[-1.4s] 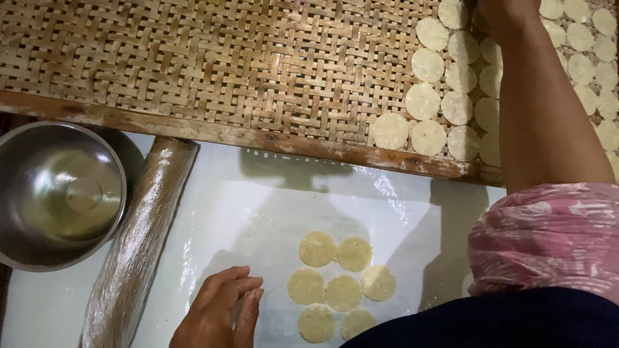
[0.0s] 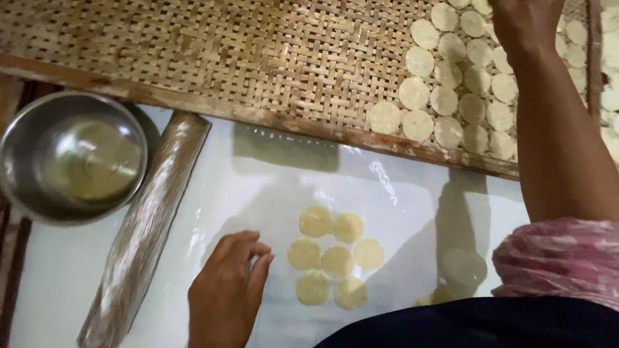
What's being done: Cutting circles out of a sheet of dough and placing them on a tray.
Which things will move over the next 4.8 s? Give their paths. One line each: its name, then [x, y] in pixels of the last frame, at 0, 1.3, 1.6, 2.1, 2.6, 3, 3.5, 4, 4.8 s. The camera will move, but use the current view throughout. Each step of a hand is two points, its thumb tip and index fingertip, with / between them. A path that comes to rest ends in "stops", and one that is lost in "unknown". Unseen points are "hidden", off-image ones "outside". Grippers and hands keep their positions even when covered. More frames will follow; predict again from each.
round pale dough circle: [368, 254] [368, 254] [368, 254] [368, 254] [368, 254] [368, 254] [368, 254] [357, 253] [414, 192]
left hand: [267, 265]/[262, 258] [281, 258]/[277, 244] [281, 260]/[276, 245] [281, 261]/[278, 248] [281, 265]/[278, 248] [282, 265]/[276, 258] [258, 244]/[258, 253] [265, 255]/[262, 243] [270, 259]/[266, 245]
right hand: outside [465, 43]/[456, 38] [465, 31]/[456, 33] [458, 29]/[463, 26] [464, 24]/[462, 23] [498, 7]/[494, 22] [406, 227]/[409, 226] [367, 260]/[370, 245] [447, 180]/[437, 168]

